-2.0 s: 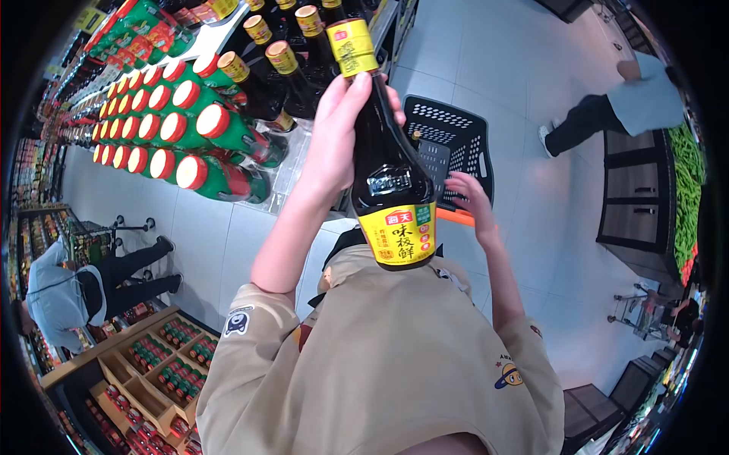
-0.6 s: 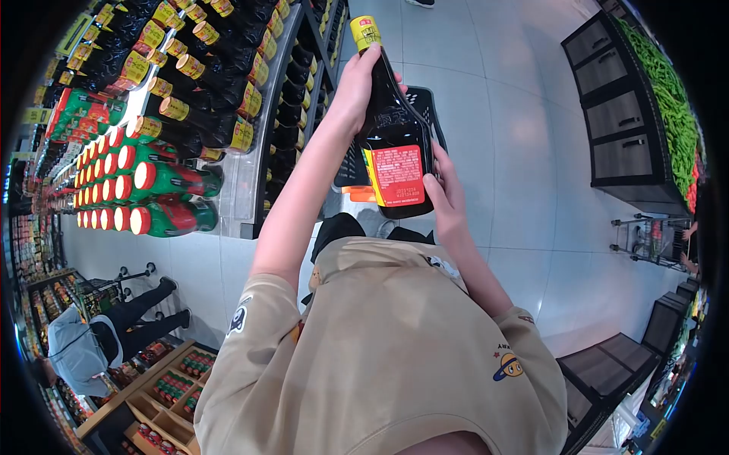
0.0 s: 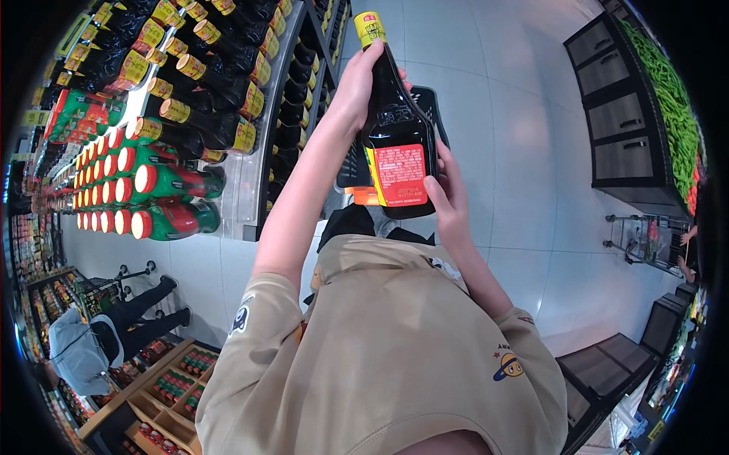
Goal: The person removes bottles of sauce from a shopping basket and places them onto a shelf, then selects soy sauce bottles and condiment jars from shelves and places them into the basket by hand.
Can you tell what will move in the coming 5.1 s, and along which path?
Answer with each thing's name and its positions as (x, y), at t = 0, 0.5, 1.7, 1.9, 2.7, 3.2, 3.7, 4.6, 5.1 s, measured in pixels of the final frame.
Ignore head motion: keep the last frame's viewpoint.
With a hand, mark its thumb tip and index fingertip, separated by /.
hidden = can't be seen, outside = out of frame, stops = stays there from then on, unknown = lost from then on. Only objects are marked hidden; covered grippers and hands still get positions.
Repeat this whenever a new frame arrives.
dark soy sauce bottle with yellow label: (395, 130) (387, 103) (381, 82) (394, 83) (391, 122) (389, 130) (390, 127) (384, 123) (384, 123)
black shopping basket with orange handle: (419, 134) (419, 134) (419, 134) (419, 134) (388, 159) (390, 151) (389, 147) (393, 139) (388, 138)
left hand: (377, 44)/(386, 60) (346, 1)/outside (377, 42)/(380, 47) (393, 50)/(393, 50) (395, 127)/(395, 120) (393, 133)/(393, 126) (395, 131)/(387, 119) (347, 112)/(347, 104) (197, 117)/(165, 123)
right hand: (425, 180)/(437, 141) (431, 133)/(389, 121) (370, 127)/(411, 89) (388, 120)/(422, 86) (424, 200)/(425, 202) (425, 186)/(424, 198) (422, 185)/(422, 194) (418, 185)/(424, 199) (416, 179)/(424, 194)

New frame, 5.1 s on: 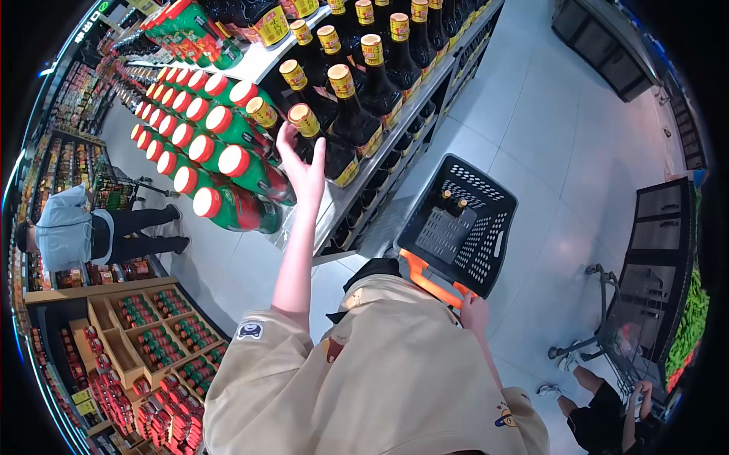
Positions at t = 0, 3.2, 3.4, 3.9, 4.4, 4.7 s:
dark soy sauce bottle with yellow label: (327, 151) (474, 237) (475, 234) (482, 222) (485, 222) (481, 218)
black shopping basket with orange handle: (458, 227) (508, 291) stops
left hand: (323, 140)/(286, 123) (509, 168)/(515, 184) (506, 165)/(515, 182) (504, 153)/(513, 165) stops
right hand: (468, 291)/(466, 304) (498, 267)/(462, 247) (496, 269)/(466, 250) (482, 275)/(502, 244) (484, 272)/(507, 242) unknown

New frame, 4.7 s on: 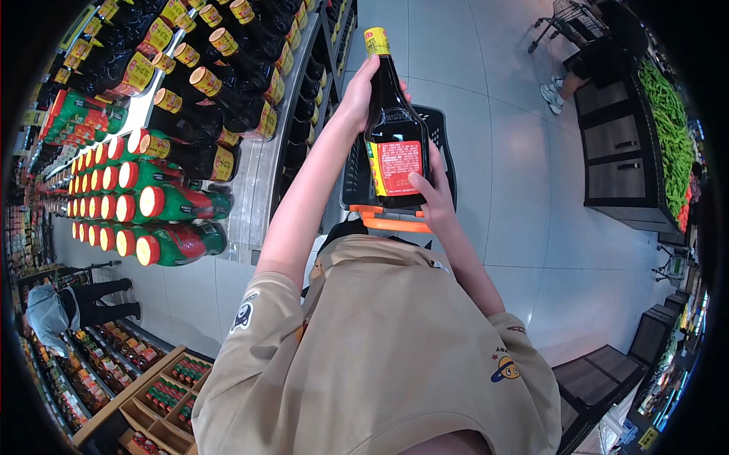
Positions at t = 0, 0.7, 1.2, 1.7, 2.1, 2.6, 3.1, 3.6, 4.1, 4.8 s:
dark soy sauce bottle with yellow label: (393, 131) (389, 132) (404, 139) (398, 132) (392, 112) (371, 81) (424, 88) (431, 125) (424, 132) (414, 126)
black shopping basket with orange handle: (408, 159) (408, 159) (408, 159) (408, 159) (408, 159) (408, 159) (419, 117) (417, 142) (400, 161) (400, 154)
left hand: (374, 56)/(389, 65) (366, 55)/(389, 62) (357, 49)/(399, 43) (362, 53)/(391, 67) (366, 52)/(387, 64) (353, 90)/(345, 95) (422, 121)/(416, 121) (425, 144)/(420, 142) (419, 144)/(413, 142) (416, 162)/(411, 162)

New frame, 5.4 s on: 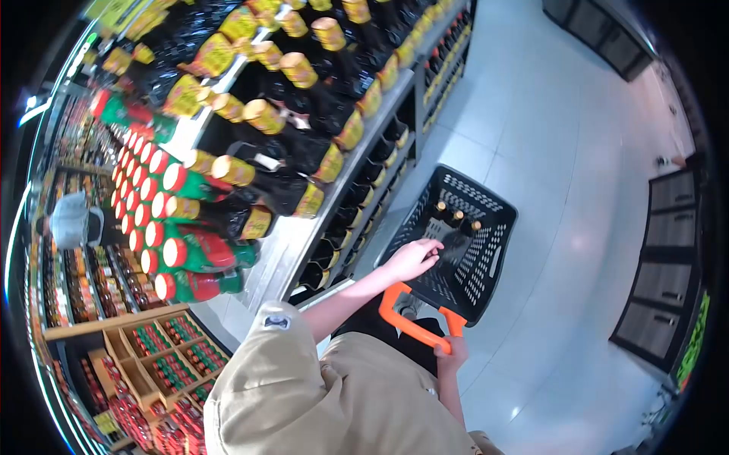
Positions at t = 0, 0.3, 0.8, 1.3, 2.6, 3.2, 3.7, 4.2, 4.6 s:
dark soy sauce bottle with yellow label: (281, 191) (281, 191) (285, 192) (270, 192) (468, 207) (452, 184) (447, 166) (448, 171) (442, 170)
black shopping basket with orange handle: (452, 245) (459, 227) (468, 207) (471, 205) (478, 212) stops
left hand: (436, 258)/(440, 248) (326, 244)/(320, 231) (254, 177)/(236, 161) (232, 187)/(226, 176) (465, 86)/(500, 118) (452, 90)/(457, 101) (439, 71)/(456, 77) (440, 78)/(456, 85) (431, 78)/(448, 85)
right hand: (432, 344)/(444, 342) (459, 319)/(461, 316) (477, 281)/(478, 284) (479, 278)/(479, 281) (484, 259)/(432, 236) (466, 247)/(452, 221) (459, 250)/(471, 203) (455, 251)/(468, 207) (455, 253)/(467, 210)

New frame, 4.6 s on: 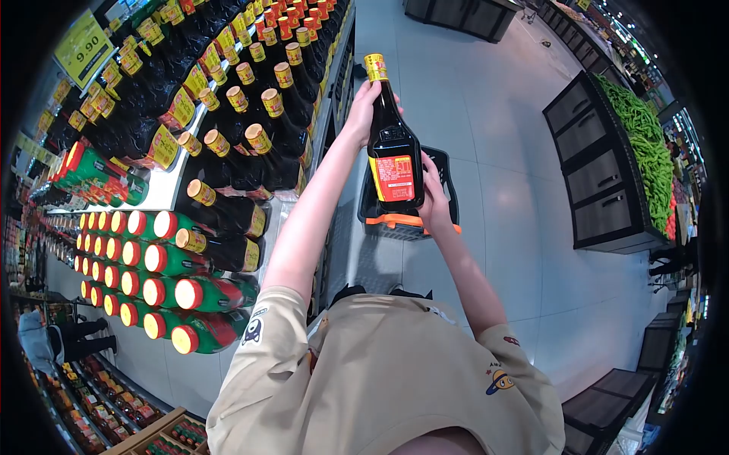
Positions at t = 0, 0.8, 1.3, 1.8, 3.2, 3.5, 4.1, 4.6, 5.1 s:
dark soy sauce bottle with yellow label: (391, 142) (391, 158) (412, 123) (409, 118) (387, 180) (387, 180) (382, 169) stops
black shopping basket with orange handle: (412, 199) (412, 199) (412, 199) (412, 199) (404, 199) (404, 199) (406, 169) (405, 145) (394, 148)
left hand: (377, 82)/(385, 84) (390, 104)/(386, 109) (398, 77)/(401, 87) (400, 94)/(398, 96) (390, 196)/(386, 191) (389, 196)/(385, 190) (397, 207)/(393, 209) (395, 163)/(393, 155) (261, 198)/(225, 207)
right hand: (427, 173)/(420, 152) (387, 199)/(414, 173) (416, 160)/(438, 126) (413, 159)/(424, 137) (451, 236)/(447, 230) (448, 235)/(443, 229) (439, 220)/(448, 215) (433, 204)/(438, 201) (435, 181)/(437, 183)

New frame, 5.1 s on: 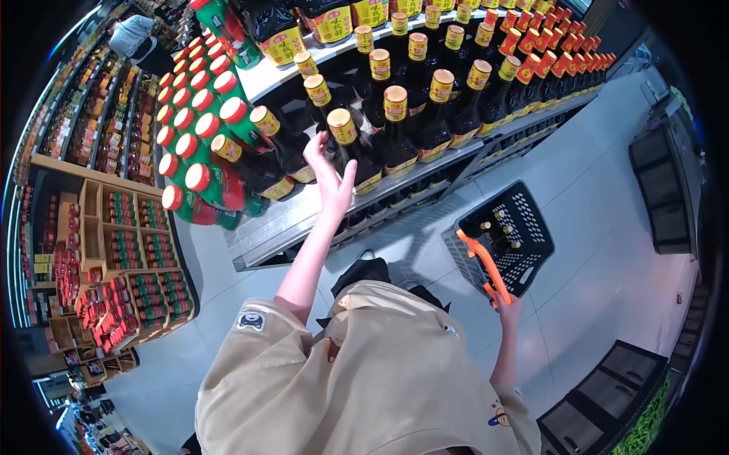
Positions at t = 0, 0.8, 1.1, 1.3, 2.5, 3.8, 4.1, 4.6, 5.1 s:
dark soy sauce bottle with yellow label: (358, 163) (345, 162) (348, 159) (389, 163) (488, 168) (481, 160) (482, 160) (482, 183) (479, 171)
black shopping basket with orange handle: (501, 241) (485, 234) (495, 248) stops
left hand: (356, 160)/(321, 134) (329, 155)/(322, 133) (305, 141)/(316, 101) (349, 103)/(373, 75) (512, 85)/(522, 100) (499, 77)/(506, 96) (500, 77)/(507, 97) (491, 72)/(521, 87) (501, 87)/(515, 112)
right hand: (497, 294)/(497, 296) (498, 293)/(504, 290) (510, 280)/(527, 268) (501, 257)/(518, 235) (509, 209)/(465, 181) unknown

